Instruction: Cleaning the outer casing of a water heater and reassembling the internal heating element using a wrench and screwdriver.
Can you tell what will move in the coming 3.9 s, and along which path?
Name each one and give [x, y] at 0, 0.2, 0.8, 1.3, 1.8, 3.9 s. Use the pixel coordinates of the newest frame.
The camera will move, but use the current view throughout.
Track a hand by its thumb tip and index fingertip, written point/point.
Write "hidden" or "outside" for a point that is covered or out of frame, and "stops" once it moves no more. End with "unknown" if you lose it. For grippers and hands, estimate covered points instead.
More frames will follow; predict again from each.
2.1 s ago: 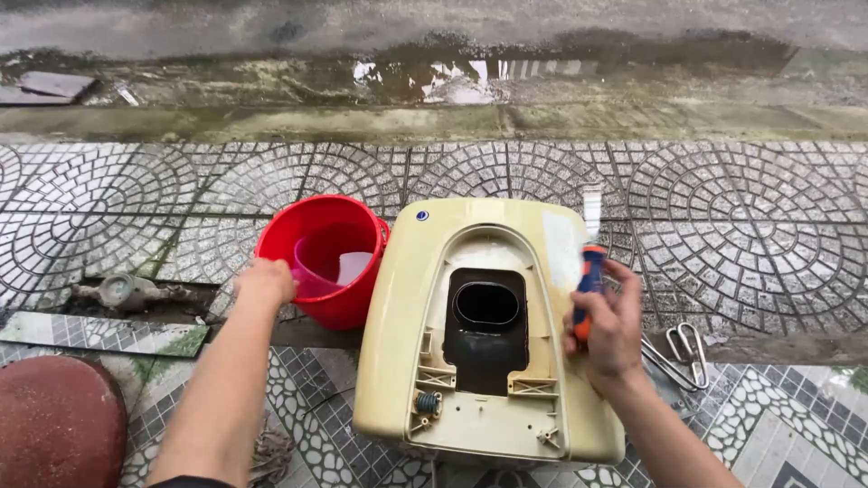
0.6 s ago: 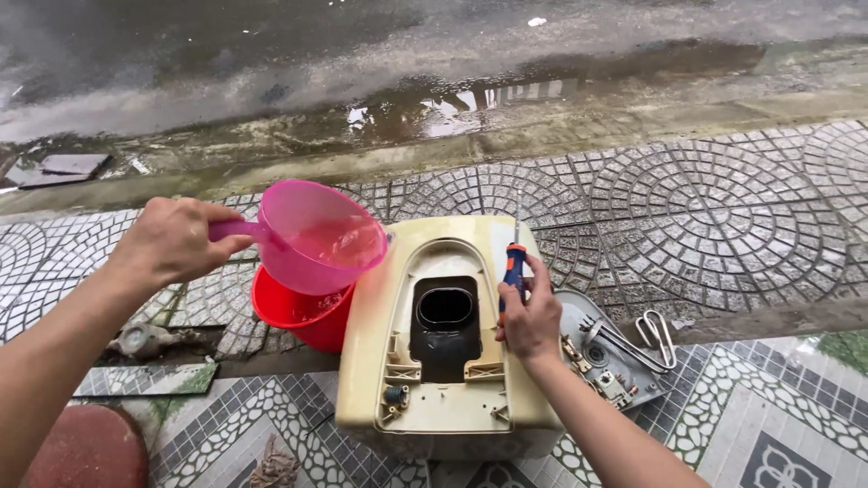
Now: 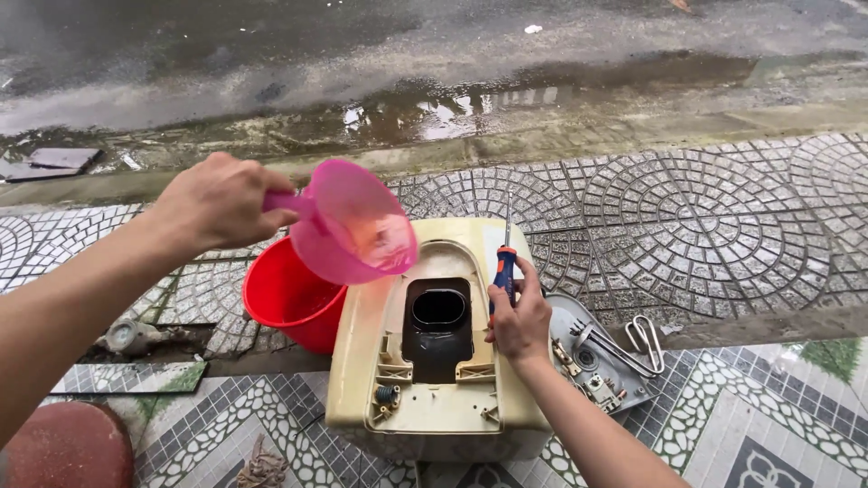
pink plastic water scoop: [350, 224] [366, 219] [358, 271] [380, 255] [332, 231] [298, 286]
left hand: [295, 216]/[294, 208] [313, 209]/[311, 204] [320, 228]/[316, 235] [365, 203]/[349, 192] [273, 190]/[238, 211] [326, 328]/[325, 298]

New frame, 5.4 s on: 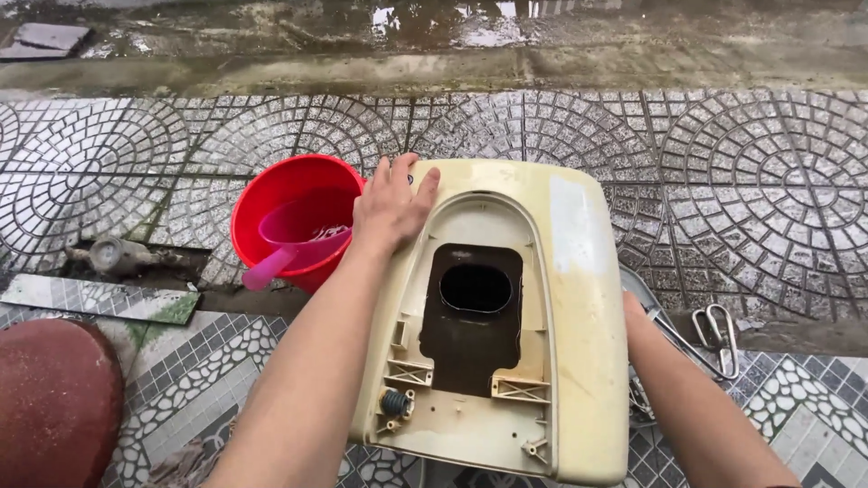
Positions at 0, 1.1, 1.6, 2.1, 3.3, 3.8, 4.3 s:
cream water heater casing: [488, 323] [491, 316] [491, 314] [481, 307] [477, 246] [479, 240] [484, 216]
left hand: [438, 167]/[416, 159] [432, 156]/[415, 153] [433, 156]/[415, 154] [347, 320]/[354, 271] [320, 166]/[353, 179] [349, 243]/[337, 197] [438, 166]/[396, 137]
right hand: [600, 321]/[598, 310] [610, 292]/[607, 280] [626, 347]/[625, 331] [593, 456]/[628, 307] [568, 201]/[591, 195] [628, 204]/[571, 212] [603, 143]/[564, 172]

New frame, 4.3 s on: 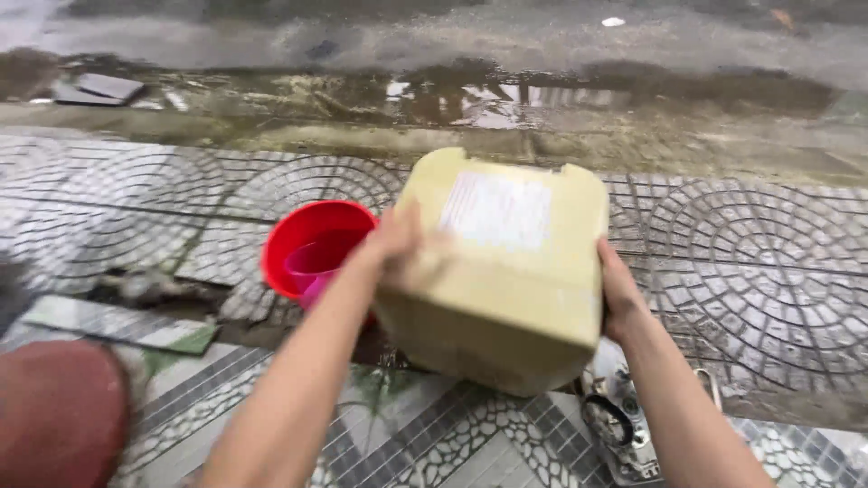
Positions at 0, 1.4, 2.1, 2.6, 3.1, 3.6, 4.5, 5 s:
cream water heater casing: [491, 271] [500, 280] [500, 225] [501, 210] [498, 202] [500, 200] [498, 216] [501, 207]
left hand: [457, 227]/[421, 199] [391, 242]/[379, 228] [425, 164]/[397, 157] [452, 198]/[396, 163] [453, 197]/[393, 161] [458, 193]/[399, 159] [453, 213]/[394, 172] [457, 207]/[397, 167]
right hand: [595, 219]/[562, 239] [610, 297]/[600, 300] [552, 210]/[608, 174] [534, 217]/[620, 178] [544, 201]/[608, 176] [551, 203]/[609, 179] [544, 224]/[609, 197] [549, 219]/[612, 196]

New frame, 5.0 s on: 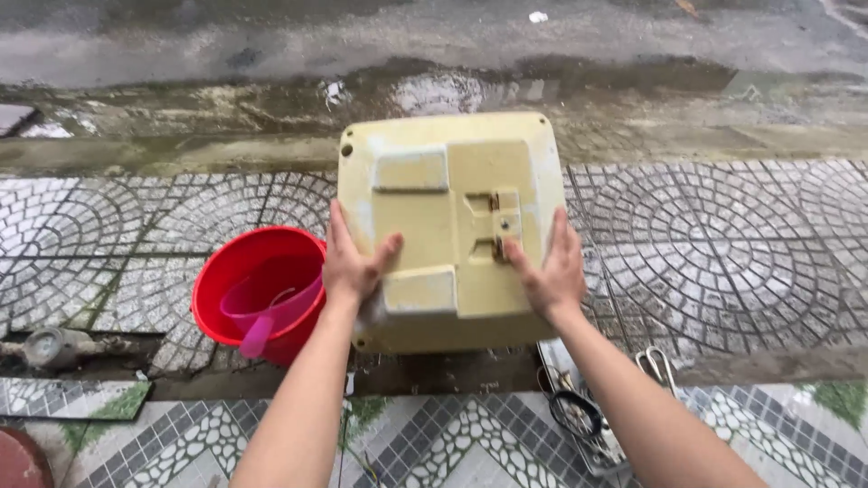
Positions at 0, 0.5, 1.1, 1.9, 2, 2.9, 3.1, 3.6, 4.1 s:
cream water heater casing: [453, 233] [452, 242] [451, 221] [454, 228] [458, 234] [465, 315] [467, 308] [464, 291] [458, 258]
left hand: [407, 240]/[338, 200] [403, 252]/[334, 213] [404, 214]/[340, 190] [409, 223]/[340, 196] [411, 230]/[341, 201] [404, 388]/[328, 336] [394, 393]/[337, 350] [399, 366]/[342, 329] [342, 246]/[333, 243]
right hand: [503, 242]/[559, 211] [503, 252]/[558, 218] [501, 220]/[548, 189] [503, 234]/[554, 200] [506, 241]/[559, 207] [519, 404]/[584, 346] [519, 397]/[581, 351] [526, 371]/[580, 315] [567, 248]/[584, 221]

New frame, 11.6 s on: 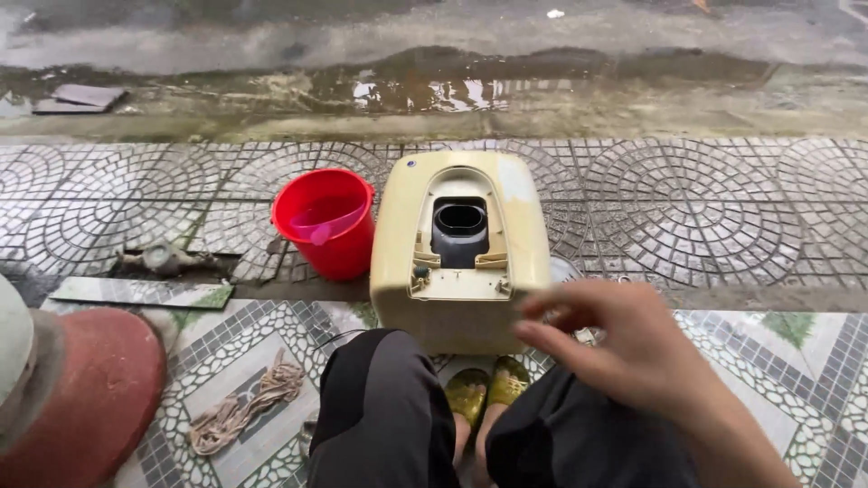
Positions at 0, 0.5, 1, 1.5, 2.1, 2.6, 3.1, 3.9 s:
cream water heater casing: [460, 251] [460, 251] [464, 231] [488, 221] [487, 228] [489, 227] [478, 224] [473, 235]
heating element assembly with gray cover: [566, 275] [566, 275] [566, 275] [566, 275] [566, 275] [566, 275] [566, 275] [577, 258]
right hand: [519, 337]/[516, 317] [484, 245]/[495, 231] [466, 230]/[486, 206] [490, 215]/[511, 194] [499, 225]/[519, 202] [462, 225]/[464, 219] [585, 208]/[586, 208] [576, 293]/[576, 297]

